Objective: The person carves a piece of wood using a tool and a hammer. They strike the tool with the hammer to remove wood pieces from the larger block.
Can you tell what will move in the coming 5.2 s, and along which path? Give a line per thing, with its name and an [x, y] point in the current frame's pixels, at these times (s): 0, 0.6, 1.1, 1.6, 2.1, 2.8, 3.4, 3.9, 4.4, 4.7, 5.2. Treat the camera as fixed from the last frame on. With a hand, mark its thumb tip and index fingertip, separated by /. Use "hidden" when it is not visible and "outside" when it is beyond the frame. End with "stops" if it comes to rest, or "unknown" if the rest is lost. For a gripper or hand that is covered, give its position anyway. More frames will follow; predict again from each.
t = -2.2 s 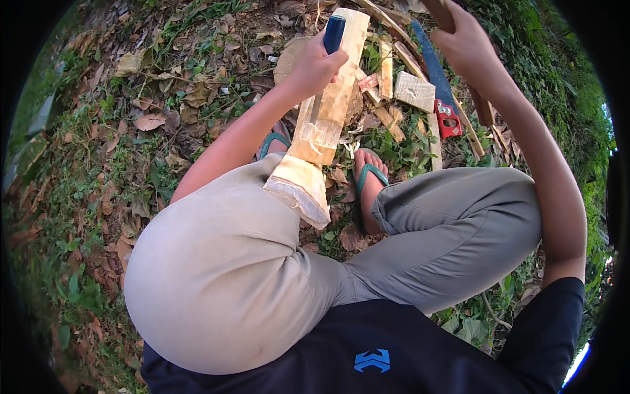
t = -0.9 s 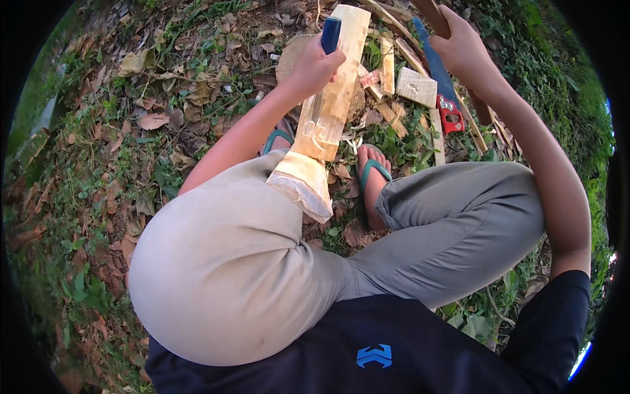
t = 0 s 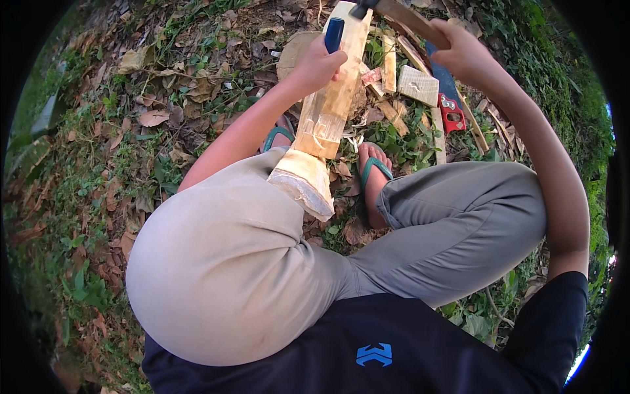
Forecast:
blue-handled chisel: [326, 67] [330, 69] [331, 70] [328, 73] [293, 69] [309, 85] [311, 83] [307, 86] [313, 85] [314, 82] [319, 80]
wooden-handled claw hammer: [423, 28] [447, 27] [443, 29] [419, 37] [453, 46] [447, 32] [462, 10] [387, 23] [381, 1] [388, 14] outside
left hand: [349, 55]/[342, 50] [349, 56]/[343, 51] [347, 59]/[342, 54] [353, 65]/[344, 58] [316, 53]/[294, 73] [326, 87]/[313, 97] [329, 87]/[314, 97] [328, 92]/[314, 102] [337, 89]/[319, 100] [338, 89]/[320, 100] [342, 83]/[321, 93]
right hand: [440, 45]/[433, 21] [438, 42]/[435, 17] [432, 42]/[430, 19] [428, 57]/[422, 37] [439, 46]/[433, 31] [440, 47]/[434, 34] [453, 11]/outside [430, 37]/[408, 2] [424, 34]/[406, 0] [436, 28]/[420, 4] [435, 25]/[424, 5]

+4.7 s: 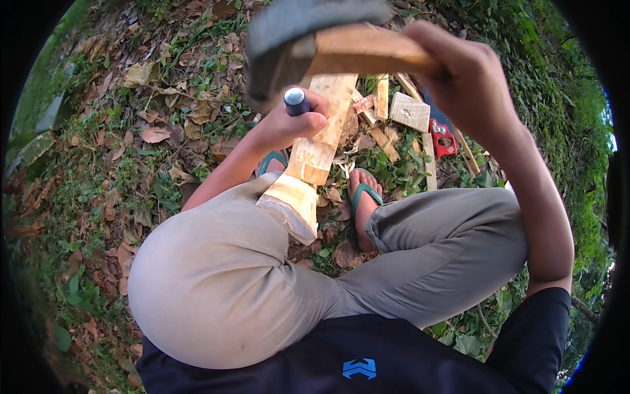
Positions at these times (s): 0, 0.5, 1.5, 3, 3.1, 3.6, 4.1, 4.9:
blue-handled chisel: [302, 114] [307, 111] [315, 102] [328, 91] stops
wooden-handled claw hammer: [369, 49] [382, 34] [400, 11] [424, 44] [450, 37] [438, 37] [430, 48] [439, 46]
left hand: [325, 121]/[308, 130] [329, 115]/[310, 124] [344, 95]/[332, 105] [360, 79]/[348, 87] [362, 77]/[350, 85] [357, 73]/[343, 83] [356, 72]/[343, 83] [357, 77]/[342, 89]
right hand: [415, 60]/[398, 38] [414, 57]/[403, 38] [415, 51]/[408, 36] [442, 70]/[434, 44] [446, 67]/[438, 44] [439, 64]/[432, 45] [432, 70]/[423, 50] [432, 67]/[424, 44]

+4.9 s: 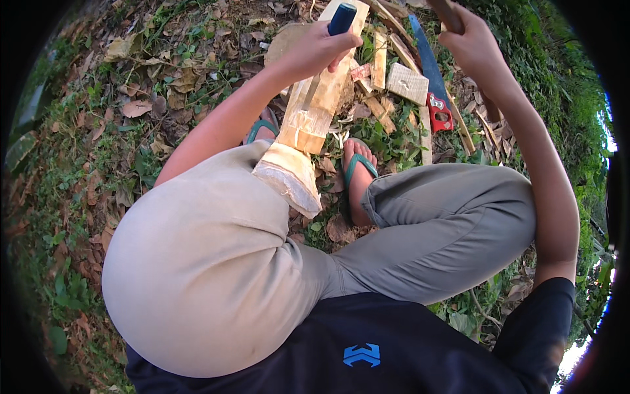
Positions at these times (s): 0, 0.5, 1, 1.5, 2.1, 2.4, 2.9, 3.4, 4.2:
blue-handled chisel: [328, 52] [335, 56] [322, 53] [324, 55] [326, 54] [322, 56] [320, 58] [323, 61] [316, 59]
wooden-handled claw hammer: [450, 20] [446, 21] [423, 21] [419, 24] [435, 24] [445, 26] [445, 24] [465, 15] [451, 19]
left hand: [360, 41]/[343, 53] [363, 46]/[345, 54] [353, 42]/[335, 53] [353, 44]/[336, 54] [352, 44]/[336, 55] [353, 46]/[337, 57] [352, 49]/[337, 59] [351, 53]/[337, 59] [344, 48]/[331, 55]
right hand: [442, 39]/[434, 16] [439, 39]/[433, 17] [445, 44]/[436, 24] [433, 44]/[428, 26] [428, 38]/[418, 18] [425, 31]/[420, 19] [434, 38]/[425, 22] [450, 26]/[450, 21] [444, 38]/[450, 40]

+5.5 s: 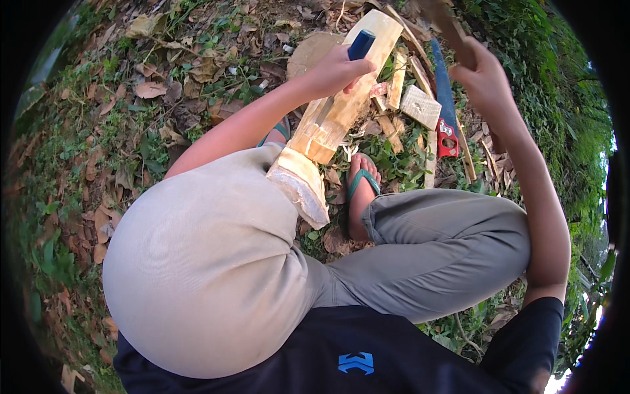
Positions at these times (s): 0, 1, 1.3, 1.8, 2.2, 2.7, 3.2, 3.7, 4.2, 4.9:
blue-handled chisel: [344, 73] [344, 75] [343, 77] [343, 79] [334, 79] [312, 108] [310, 80] [322, 96] [317, 83] [320, 87]
wooden-handled claw hammer: [458, 41] [474, 54] [465, 52] [450, 56] [433, 71] [449, 65] [446, 69] [447, 71] [451, 58] [440, 18]
left hand: [376, 67]/[363, 72] [373, 69]/[359, 75] [372, 71]/[359, 76] [372, 71]/[359, 75] [363, 76]/[343, 83] [331, 118]/[309, 124] [319, 56]/[304, 73] [342, 100]/[316, 103] [336, 82]/[314, 88] [341, 94]/[319, 97]
right hand: [459, 68]/[456, 52] [459, 75]/[455, 54] [456, 71]/[456, 55] [447, 72]/[446, 44] [441, 95]/[439, 79] [451, 90]/[451, 78] [453, 89]/[453, 75] [461, 83]/[461, 71] [462, 65]/[466, 58] [471, 57]/[469, 40]

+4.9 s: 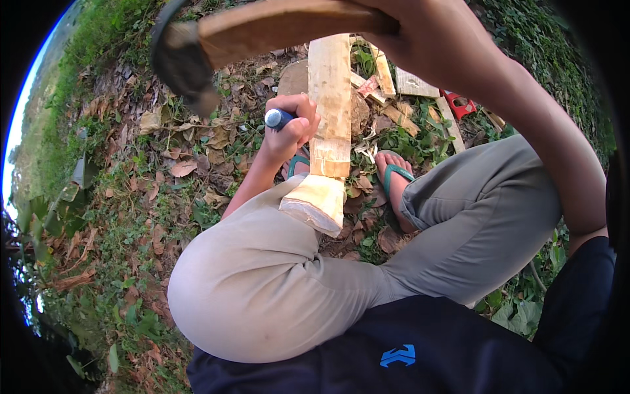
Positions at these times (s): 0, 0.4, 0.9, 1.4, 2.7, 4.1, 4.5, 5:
blue-handled chisel: [291, 123] [297, 121] [300, 119] [312, 87] [307, 83] [311, 86] [311, 84] [313, 90]
wooden-handled claw hammer: [315, 20] [336, 49] [341, 51] [412, 6] [394, 18] [364, 19] [375, 14] [370, 26]
left hand: [308, 120]/[297, 129] [313, 118]/[302, 127] [321, 115]/[306, 124] [331, 62]/[324, 76] [322, 52]/[311, 64] [329, 57]/[317, 61] [327, 56]/[317, 61] [329, 62]/[318, 67]
right hand: [368, 26]/[350, 15] [367, 46]/[345, 34] [385, 49]/[362, 31] [409, 12]/[396, 3] [391, 40]/[387, 26] [374, 32]/[363, 21] [381, 33]/[368, 25] [382, 36]/[361, 26]

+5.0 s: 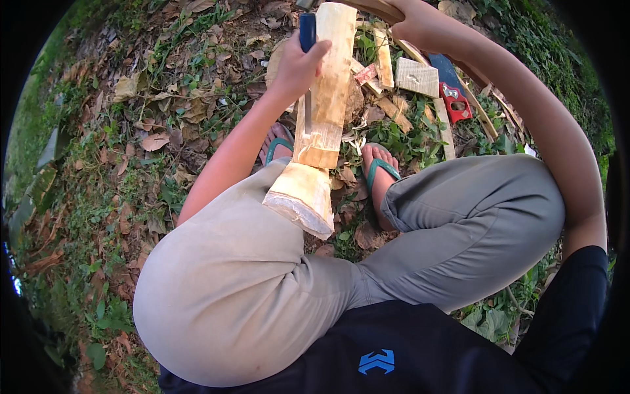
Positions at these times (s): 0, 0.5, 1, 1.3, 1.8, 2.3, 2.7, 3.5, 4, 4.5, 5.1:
blue-handled chisel: [308, 69] [302, 77] [292, 72] [295, 75] [290, 70] [293, 71] [299, 62] [307, 64] stops
wooden-handled claw hammer: [388, 12] [383, 14] [393, 5] [392, 2] [402, 0] [399, 3] outside outside outside outside outside
left hand: [332, 41]/[318, 45] [324, 50]/[312, 53] [308, 46]/[298, 50] [312, 54]/[302, 54] [311, 48]/[300, 49] [316, 48]/[302, 48] [322, 40]/[311, 38] [328, 38]/[316, 41] [330, 39]/[318, 40] [330, 40]/[319, 41] [327, 44]/[316, 44]
right hand: [400, 25]/[377, 10] [402, 30]/[382, 21] [397, 19]/[379, 7] [392, 13]/outside [409, 2]/outside [404, 5]/outside outside [406, 16]/[388, 1] [398, 10]/outside [399, 13]/outside [393, 8]/outside

